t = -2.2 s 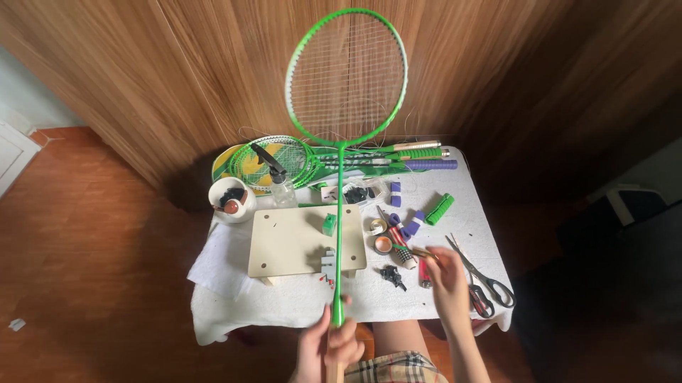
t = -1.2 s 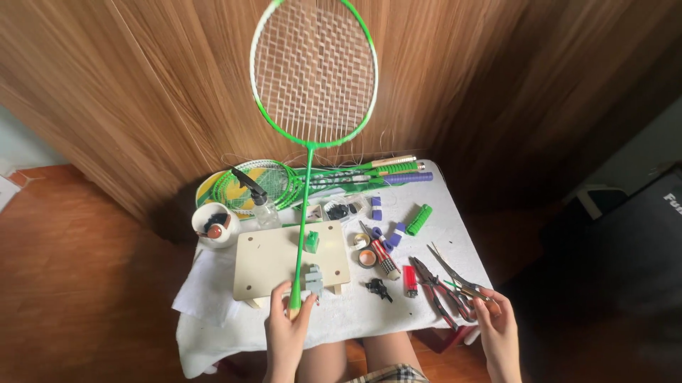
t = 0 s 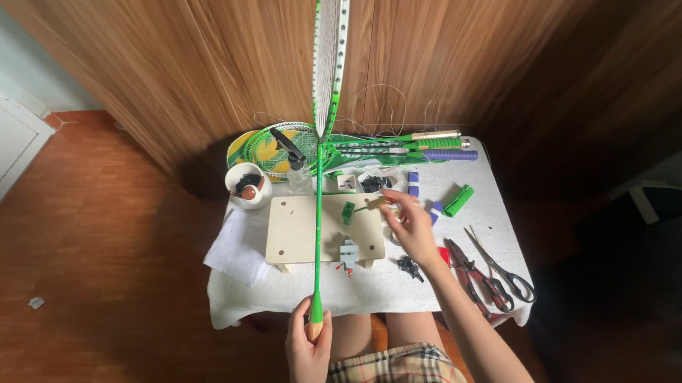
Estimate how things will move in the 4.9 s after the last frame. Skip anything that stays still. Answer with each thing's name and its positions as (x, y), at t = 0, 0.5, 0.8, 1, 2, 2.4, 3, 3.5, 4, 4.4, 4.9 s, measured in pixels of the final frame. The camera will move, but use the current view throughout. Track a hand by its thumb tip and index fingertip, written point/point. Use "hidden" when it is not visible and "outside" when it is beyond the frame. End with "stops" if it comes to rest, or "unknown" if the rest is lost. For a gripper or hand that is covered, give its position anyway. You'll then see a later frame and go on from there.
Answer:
green and white badminton racket with bare wooden handle: (321, 148) (325, 159) (331, 163) (332, 164) (356, 160) (375, 154) stops
gold nail polish cap with green brush: (375, 203) (364, 198) (363, 200) (363, 200) (417, 217) (406, 234) (411, 232) (404, 234) (405, 234) (409, 231) (403, 235)
left hand: (328, 316)/(312, 299) (333, 318)/(317, 302) (334, 321)/(319, 305) (334, 321)/(319, 305) (353, 321)/(343, 302) (372, 317)/(360, 297) stops
right hand: (382, 209)/(384, 190) (369, 206)/(365, 183) (369, 206)/(364, 183) (367, 206)/(361, 184) (422, 225)/(424, 219) (417, 240)/(422, 242) (419, 239)/(428, 239) (412, 240)/(423, 239) (413, 243)/(419, 234) (423, 242)/(424, 234) (415, 245)/(416, 238)

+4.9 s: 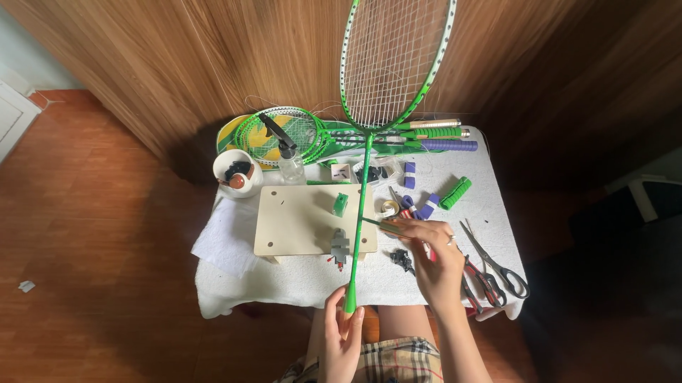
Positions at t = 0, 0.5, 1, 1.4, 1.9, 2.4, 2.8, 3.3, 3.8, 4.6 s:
gold nail polish cap with green brush: (391, 227) (392, 222) (392, 222) (391, 225) (395, 224) (397, 223) (401, 219) (395, 217) (398, 216) (403, 210)
right hand: (404, 237)/(405, 230) (409, 234)/(409, 224) (406, 233)/(407, 224) (402, 237)/(405, 228) (406, 235)/(408, 227) (412, 235)/(412, 225) (410, 227)/(414, 216) (408, 222)/(406, 219) (409, 222)/(408, 218) (414, 217)/(413, 211)

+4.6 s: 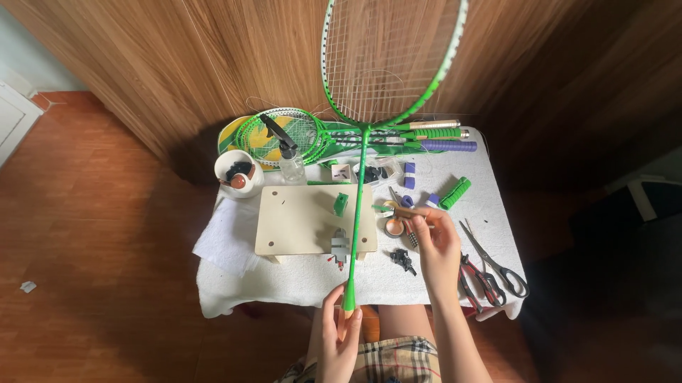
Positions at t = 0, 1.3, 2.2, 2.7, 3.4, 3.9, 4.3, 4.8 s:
green and white badminton racket with bare wooden handle: (365, 134) (332, 130) (339, 133) (346, 135) (353, 133) (354, 133) (359, 132) (359, 133)
gold nail polish cap with green brush: (404, 212) (346, 189) (368, 189) (397, 221) (385, 232) (381, 233) stops
left hand: (358, 309)/(346, 286) (342, 311)/(333, 286) (345, 316)/(343, 290) (348, 314)/(342, 292) (353, 314)/(347, 293) stops
right hand: (415, 219)/(415, 213) (351, 192)/(343, 173) (373, 194)/(371, 175) (414, 219)/(411, 218) (396, 232)/(402, 233) (393, 236)/(403, 236) stops

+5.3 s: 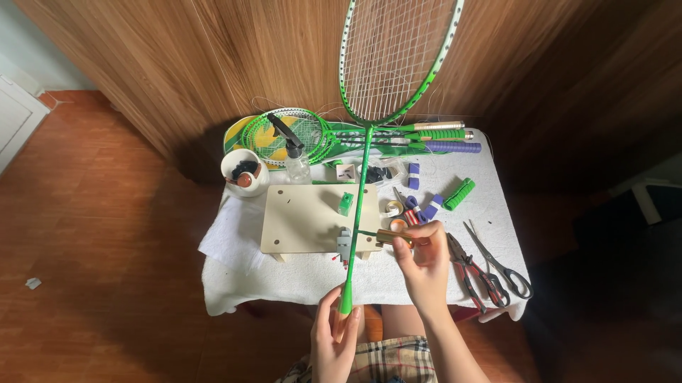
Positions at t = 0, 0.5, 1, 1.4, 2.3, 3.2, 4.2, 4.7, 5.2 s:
green and white badminton racket with bare wooden handle: (370, 131) (368, 132) (365, 131) (365, 131) (369, 127) (364, 120) (379, 121) stops
gold nail polish cap with green brush: (387, 236) (391, 227) (394, 227) (394, 229) (392, 232) (395, 255) (398, 264) (392, 264) (399, 259)
right hand: (397, 240)/(411, 235) (401, 231)/(413, 230) (405, 229)/(412, 231) (405, 231)/(410, 231) (401, 235)/(412, 236) (404, 257)/(414, 259) (408, 271)/(420, 268) (401, 273)/(416, 270) (406, 268)/(419, 266)

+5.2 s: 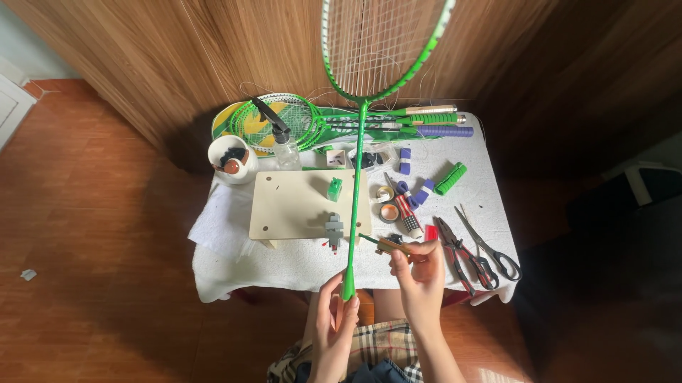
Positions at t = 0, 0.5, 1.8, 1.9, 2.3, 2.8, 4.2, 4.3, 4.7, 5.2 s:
green and white badminton racket with bare wooden handle: (363, 106) (352, 106) (355, 105) (355, 106) (353, 106) (351, 102) (362, 101) (348, 99) (349, 107) (357, 116)
gold nail polish cap with green brush: (388, 246) (386, 253) (382, 250) (385, 249) (386, 250) (402, 245) (443, 250) (440, 245) (423, 243) (386, 224)
left hand: (355, 299)/(346, 274) (355, 297)/(351, 272) (357, 297)/(348, 272) (357, 299)/(348, 273) (356, 300)/(347, 274) (339, 294)/(357, 274) (350, 292)/(341, 278) (357, 295)/(350, 285) (353, 296)/(355, 285) (350, 295)/(352, 283)
right hand: (395, 254)/(408, 252) (397, 257)/(406, 256) (392, 256)/(403, 254) (394, 255)/(406, 254) (394, 256)/(406, 255) (413, 249)/(419, 251) (458, 254)/(457, 257) (456, 254)/(453, 253) (433, 252)/(439, 242) (391, 232)/(395, 217)

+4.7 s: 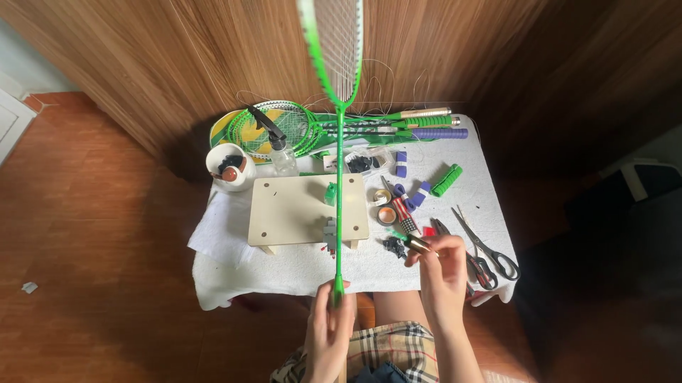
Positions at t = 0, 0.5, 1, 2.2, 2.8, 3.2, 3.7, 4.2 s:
green and white badminton racket with bare wooden handle: (341, 113) (350, 121) (354, 120) (357, 121) stops
gold nail polish cap with green brush: (417, 244) (379, 226) (384, 223) (385, 225) (385, 223) (384, 221) (384, 210) (385, 210)
right hand: (426, 253)/(432, 243) (385, 234)/(388, 219) (389, 230)/(394, 216) (391, 232)/(395, 219) (389, 231)/(395, 217) (387, 231)/(394, 216) (388, 218)/(393, 203) (388, 218)/(392, 204)

